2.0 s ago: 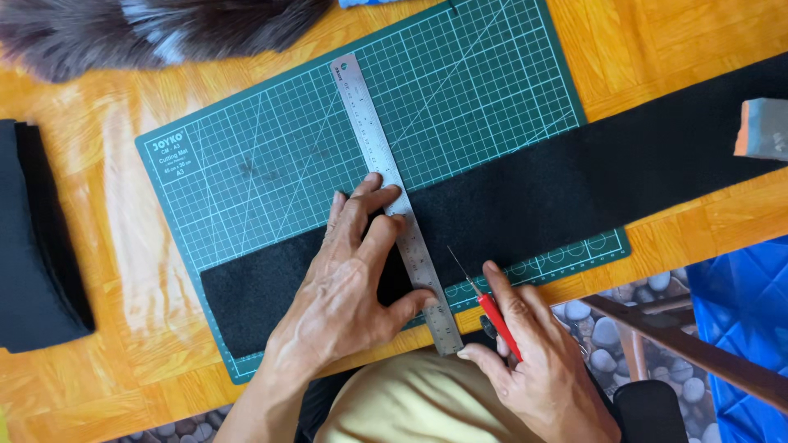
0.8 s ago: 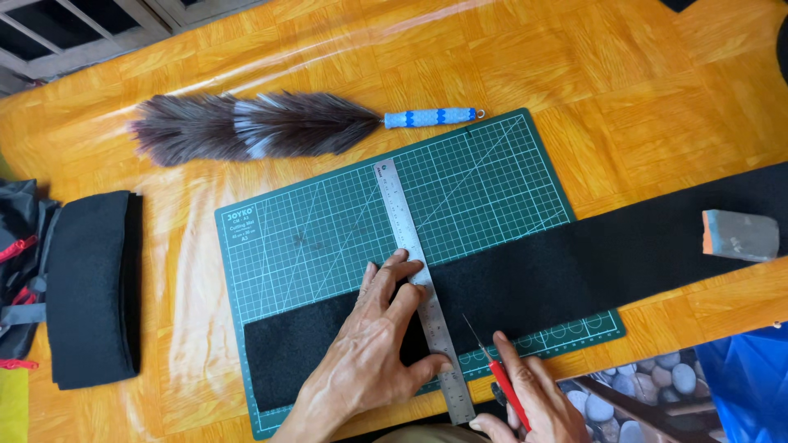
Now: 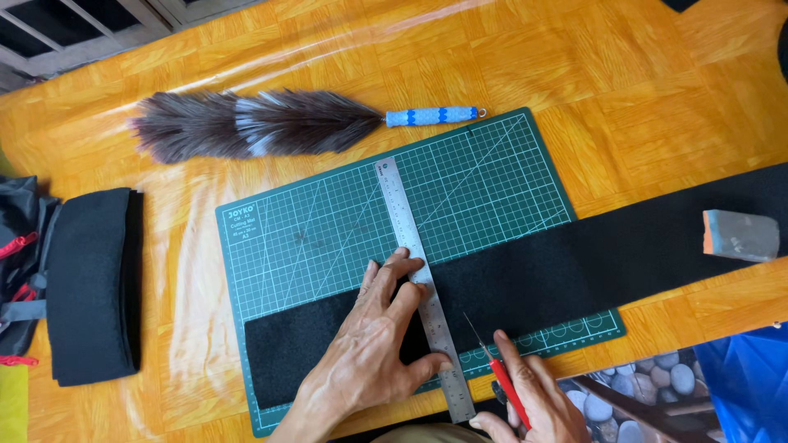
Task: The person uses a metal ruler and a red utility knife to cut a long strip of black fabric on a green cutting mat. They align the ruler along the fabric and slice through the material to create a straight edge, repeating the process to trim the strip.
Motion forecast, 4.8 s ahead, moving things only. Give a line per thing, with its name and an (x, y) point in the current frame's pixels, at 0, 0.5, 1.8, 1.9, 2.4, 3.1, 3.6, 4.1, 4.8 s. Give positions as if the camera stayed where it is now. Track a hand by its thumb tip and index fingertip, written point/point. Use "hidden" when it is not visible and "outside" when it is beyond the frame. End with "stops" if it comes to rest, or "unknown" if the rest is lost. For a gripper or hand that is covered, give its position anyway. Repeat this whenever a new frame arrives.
red utility knife: (502, 375) (499, 376) (502, 375) (501, 376) (502, 376) (497, 370) (499, 370) (504, 351) (519, 342)
right hand: (478, 413)/(498, 331) (472, 413)/(496, 336) (469, 412)/(496, 332) (467, 410)/(496, 332) (473, 411)/(499, 332) (473, 414)/(493, 326) (471, 419)/(495, 327) (496, 391)/(505, 316) (496, 378)/(524, 306)

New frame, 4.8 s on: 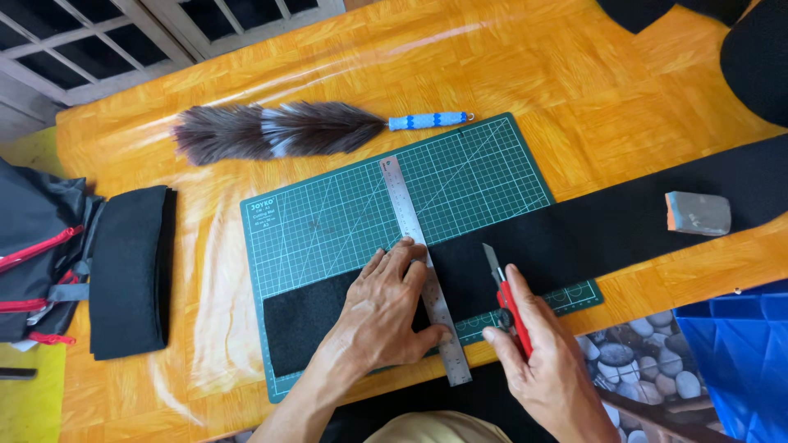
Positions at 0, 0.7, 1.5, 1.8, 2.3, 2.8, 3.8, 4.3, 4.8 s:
red utility knife: (507, 299) (594, 382) (639, 382) (615, 355) (475, 285) (456, 279) (442, 265) (442, 265) (449, 287)
left hand: (446, 338)/(425, 275) (443, 331)/(429, 261) (445, 337)/(428, 261) (444, 330)/(429, 272) (443, 332)/(432, 267) (439, 329)/(435, 270) (440, 317)/(435, 268) stops
right hand: (488, 332)/(511, 269) (575, 378)/(615, 356) (618, 378)/(681, 362) (591, 367)/(645, 318) (474, 319)/(477, 262) (464, 317)/(459, 259) (458, 323)/(448, 259) (463, 331)/(450, 265) (472, 348)/(458, 285)

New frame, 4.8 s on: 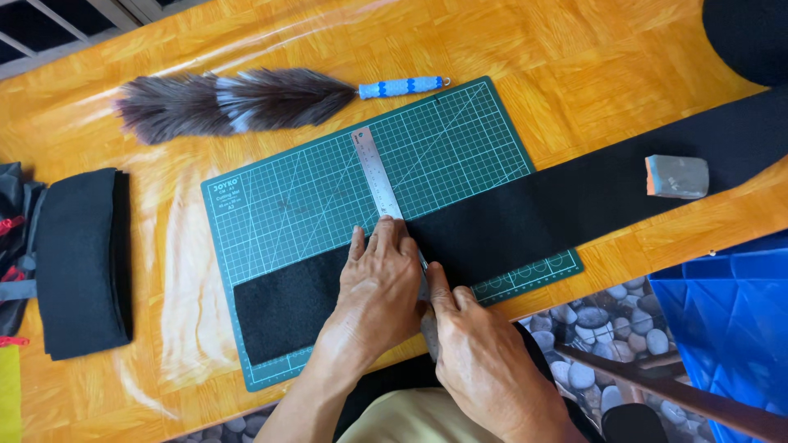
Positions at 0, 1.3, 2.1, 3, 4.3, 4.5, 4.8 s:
red utility knife: (425, 266) (434, 299) (456, 334) (485, 327) (466, 336) (485, 346) (482, 331)
right hand: (450, 328)/(434, 263) (471, 376)/(446, 294) (470, 401)/(466, 328) (487, 367)/(485, 298) (486, 394)/(460, 331) (493, 392)/(460, 331) (483, 369)/(461, 317)

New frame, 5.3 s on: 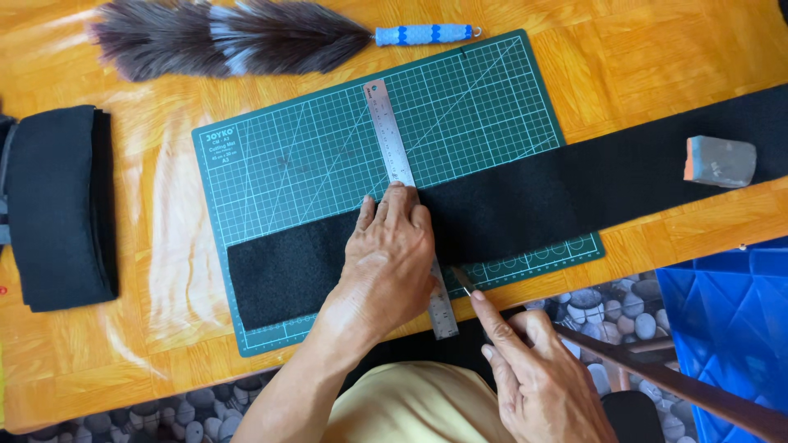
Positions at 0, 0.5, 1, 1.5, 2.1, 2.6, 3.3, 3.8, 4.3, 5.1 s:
red utility knife: (478, 299) (474, 265) (452, 232) (439, 223) (432, 214) (438, 243) (444, 265) (449, 282) (458, 300) (485, 272)
left hand: (428, 282)/(419, 225) (431, 284)/(420, 208) (432, 283)/(420, 211) (425, 283)/(420, 216) (423, 274)/(421, 221) (428, 272)/(418, 224) (439, 280)/(419, 219) (433, 281)/(420, 219) (430, 285)/(416, 223) (431, 289)/(418, 229)
right hand: (488, 352)/(477, 296) (473, 300)/(475, 233) (450, 267)/(452, 201) (447, 272)/(445, 203) (444, 286)/(438, 218) (466, 315)/(445, 247) (475, 349)/(454, 272) (476, 368)/(458, 291) (473, 376)/(467, 303) (447, 318)/(499, 243)

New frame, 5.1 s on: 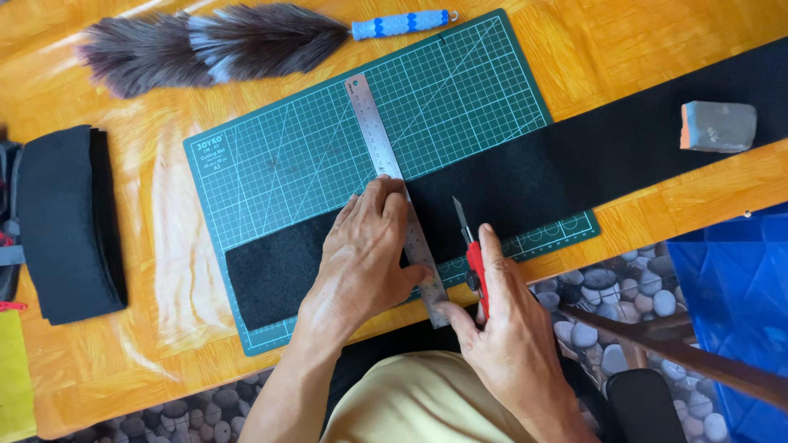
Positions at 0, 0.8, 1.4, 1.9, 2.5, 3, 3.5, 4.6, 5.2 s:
red utility knife: (475, 258) (470, 245) (436, 218) (422, 223) (412, 204) (417, 216) (424, 230) (453, 279) (512, 309)
right hand: (440, 307)/(487, 228) (436, 299)/(481, 214) (432, 252)/(438, 186) (423, 260)/(426, 191) (432, 270)/(419, 200) (430, 283)/(428, 218) (436, 291)/(430, 233) (465, 349)/(457, 277) (506, 345)/(482, 296)

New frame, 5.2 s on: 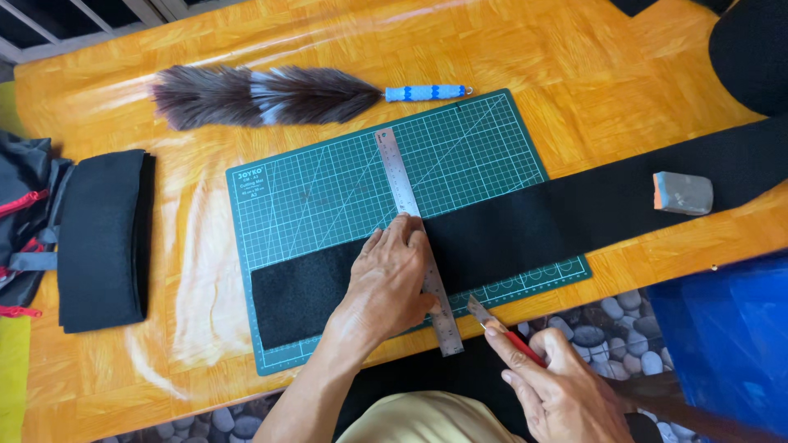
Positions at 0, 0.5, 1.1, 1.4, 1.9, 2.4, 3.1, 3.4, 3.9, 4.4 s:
red utility knife: (515, 341) (501, 307) (500, 314) (507, 362) (502, 302) (461, 259) (430, 236) stops
right hand: (509, 376)/(487, 328) (500, 348)/(488, 298) (496, 343)/(490, 292) (521, 391)/(499, 337) (493, 333)/(502, 272) (462, 290)/(462, 234) (440, 293)/(437, 232) stops

